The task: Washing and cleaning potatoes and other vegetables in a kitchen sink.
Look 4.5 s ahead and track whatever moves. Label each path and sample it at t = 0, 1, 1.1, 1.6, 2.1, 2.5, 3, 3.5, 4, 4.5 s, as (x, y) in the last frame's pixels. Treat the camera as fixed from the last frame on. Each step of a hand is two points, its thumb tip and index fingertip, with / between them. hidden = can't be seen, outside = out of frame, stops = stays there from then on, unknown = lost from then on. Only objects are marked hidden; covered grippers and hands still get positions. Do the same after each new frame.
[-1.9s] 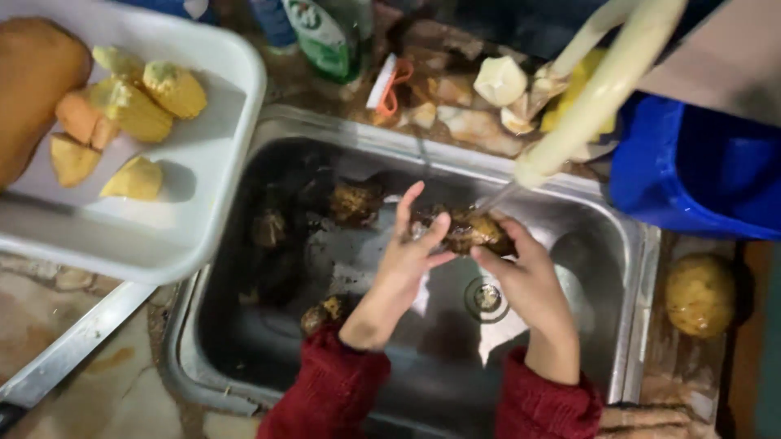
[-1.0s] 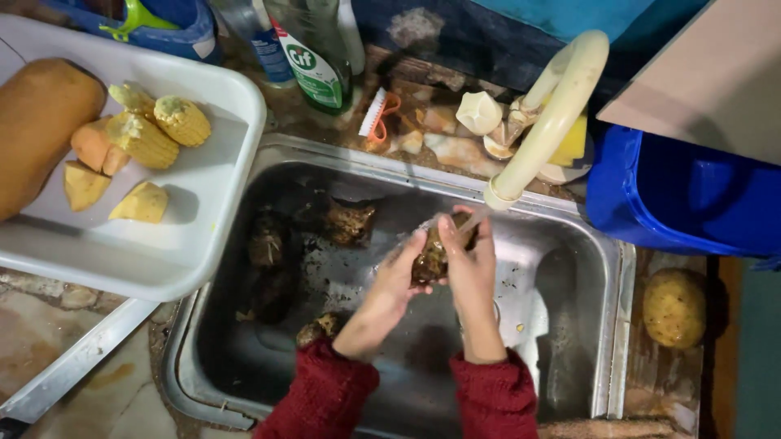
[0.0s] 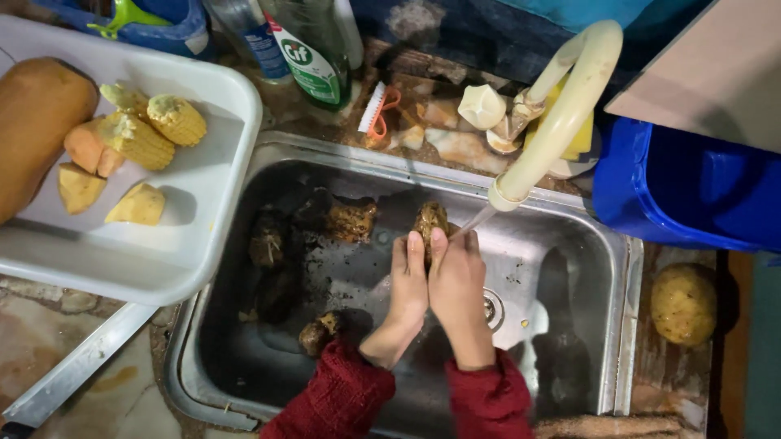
elongated yellow-brown potato: (431, 237) (422, 233) (420, 231) (424, 227) (416, 226) (455, 243) (455, 240) (454, 240) (447, 252) (444, 251)
left hand: (414, 237)/(424, 238) (394, 226)/(416, 222) (394, 226)/(415, 220) (402, 228)/(416, 229) (405, 229)/(398, 221) (443, 246)/(441, 225) (421, 232)/(433, 224) (429, 236)/(434, 223) (428, 237)/(450, 239) (429, 245)/(442, 238)
right hand: (434, 232)/(444, 234) (447, 234)/(437, 240) (445, 234)/(430, 238) (445, 236)/(440, 247) (440, 243)/(440, 252) (465, 236)/(465, 228) (463, 237)/(474, 223) (466, 234)/(477, 219) (455, 243)/(461, 209) (460, 240)/(461, 210)

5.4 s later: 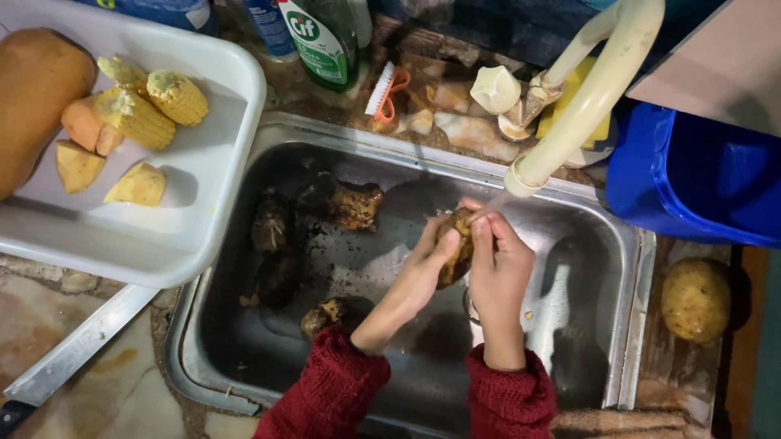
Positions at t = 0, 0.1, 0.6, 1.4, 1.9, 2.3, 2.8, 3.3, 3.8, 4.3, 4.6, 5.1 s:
elongated yellow-brown potato: (455, 246) (452, 247) (445, 255) (452, 255) (446, 242) (441, 227) (430, 221) (436, 229) (436, 226) (438, 220) (448, 225) (447, 242)
left hand: (449, 229)/(459, 217) (447, 227)/(458, 216) (429, 216)/(458, 217) (430, 215)/(449, 211) (439, 212)/(452, 205) (436, 209)/(434, 183) (415, 204)/(413, 195) (429, 212)/(426, 205) (429, 216)/(426, 202) (391, 207)/(412, 212) (414, 213)/(430, 215) (432, 224)/(441, 224)
right hand: (479, 217)/(472, 205) (467, 215)/(464, 203) (439, 175)/(434, 200) (436, 201)/(439, 197) (456, 180)/(435, 208) (454, 207)/(444, 216) (443, 237)/(451, 209) (443, 242)/(451, 215) (449, 269)/(450, 265) (465, 222)/(440, 192) (425, 218)/(470, 174) (441, 185)/(442, 193)

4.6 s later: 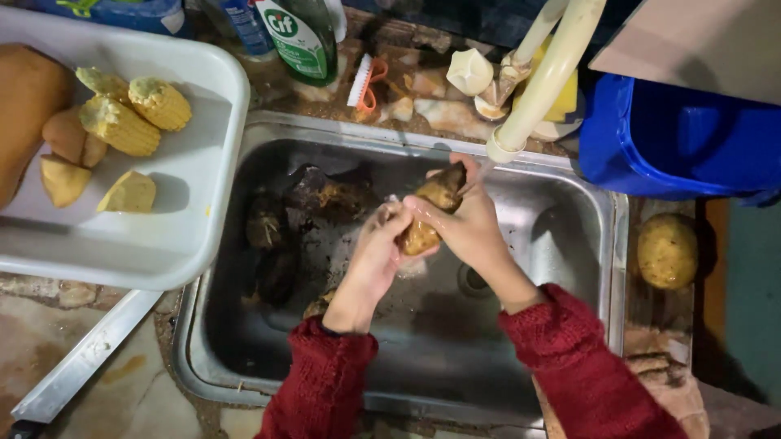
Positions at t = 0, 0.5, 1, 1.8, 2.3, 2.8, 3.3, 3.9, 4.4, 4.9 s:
elongated yellow-brown potato: (432, 210) (432, 227) (432, 225) (434, 220) (443, 222) (432, 231) (424, 234) (434, 225) (438, 228) (442, 224)
left hand: (399, 202)/(414, 203) (416, 209)/(425, 210) (416, 213)/(418, 227) (433, 219)/(415, 220) (436, 221)/(421, 216) (407, 212)/(429, 227) (399, 211)/(434, 230) (453, 246)/(422, 223) (441, 246)/(419, 212) (455, 252)/(426, 209)
right hand: (409, 204)/(447, 160) (422, 173)/(423, 181) (419, 185)/(423, 202) (428, 184)/(427, 199) (437, 174)/(434, 193) (434, 174)/(433, 197) (422, 181)/(428, 204) (445, 181)/(441, 202) (449, 183)/(436, 204) (458, 176)/(447, 195)

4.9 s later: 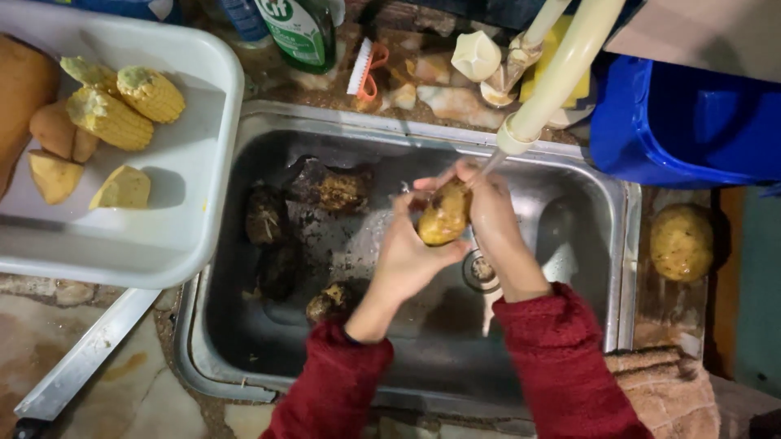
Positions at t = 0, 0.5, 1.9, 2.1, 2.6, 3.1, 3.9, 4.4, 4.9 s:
elongated yellow-brown potato: (445, 212) (435, 208) (435, 205) (430, 210) (438, 209) (435, 216) (439, 216) (423, 197) (429, 206)
left hand: (459, 241)/(429, 197) (450, 235)/(422, 214) (441, 222)/(408, 206) (438, 231)/(407, 206) (443, 231)/(410, 199) (422, 231)/(417, 193) (449, 235)/(453, 223) (413, 189)/(429, 187) (446, 225)/(418, 191)
right hand: (462, 162)/(451, 181) (425, 174)/(442, 189) (426, 199)/(440, 187) (435, 180)/(448, 204) (440, 187)/(448, 192) (455, 166)/(449, 200) (444, 147)/(444, 173) (435, 229)/(454, 195) (421, 173)/(438, 190)

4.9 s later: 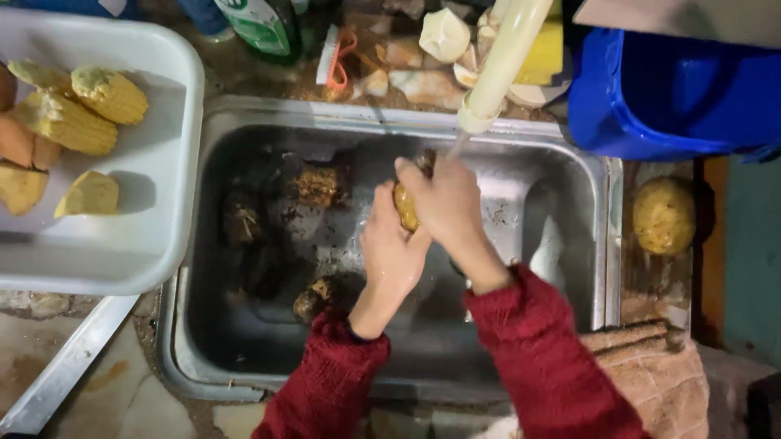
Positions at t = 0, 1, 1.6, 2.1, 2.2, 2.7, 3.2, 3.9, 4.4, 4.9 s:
elongated yellow-brown potato: (411, 195) (268, 165) (321, 169) (388, 191) (392, 186) (412, 187) (455, 181) (441, 207) (422, 197) (431, 197)
left hand: (429, 214)/(399, 181) (286, 160)/(270, 160) (326, 161)/(313, 156) (401, 187)/(373, 159) (401, 189)/(377, 159) (423, 221)/(396, 178) (410, 178)/(423, 160) (418, 183)/(452, 198) (403, 185)/(417, 182) (389, 188)/(419, 179)
right hand: (400, 161)/(420, 179) (373, 192)/(353, 136) (448, 186)/(463, 121) (474, 184)/(531, 127) (497, 190)/(547, 147) (451, 142)/(434, 150) (504, 151)/(495, 152) (447, 144)/(442, 144) (432, 119)/(458, 133) (421, 205)/(441, 166)

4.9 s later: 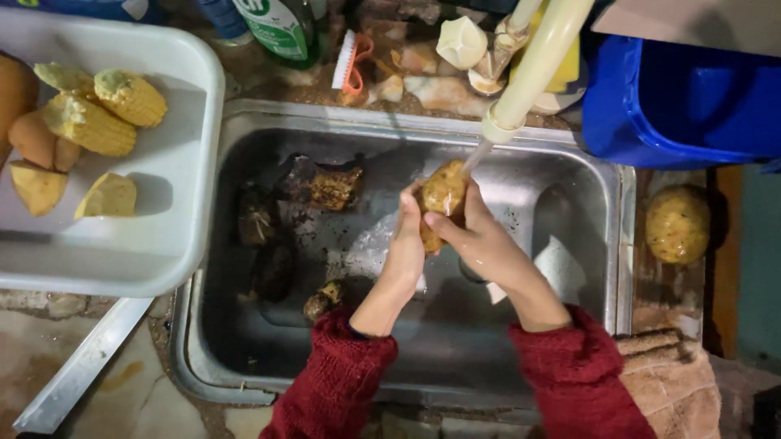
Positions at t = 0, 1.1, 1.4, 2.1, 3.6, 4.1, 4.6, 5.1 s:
elongated yellow-brown potato: (442, 204) (442, 232) (446, 190) (456, 192) (397, 193) (385, 187) stops
left hand: (400, 194)/(429, 185) (421, 177)/(438, 157) (428, 184)/(438, 172) (435, 187)/(447, 166) (400, 203)/(367, 171) (370, 190)/(346, 175) (357, 189)/(342, 177) (365, 184)/(345, 172)
right hand: (432, 212)/(451, 173) (457, 180)/(433, 180) (469, 150)/(448, 138) (493, 125)/(472, 145) (421, 230)/(431, 216) (428, 179)/(424, 171) (456, 170)/(429, 180) (444, 174)/(426, 184)

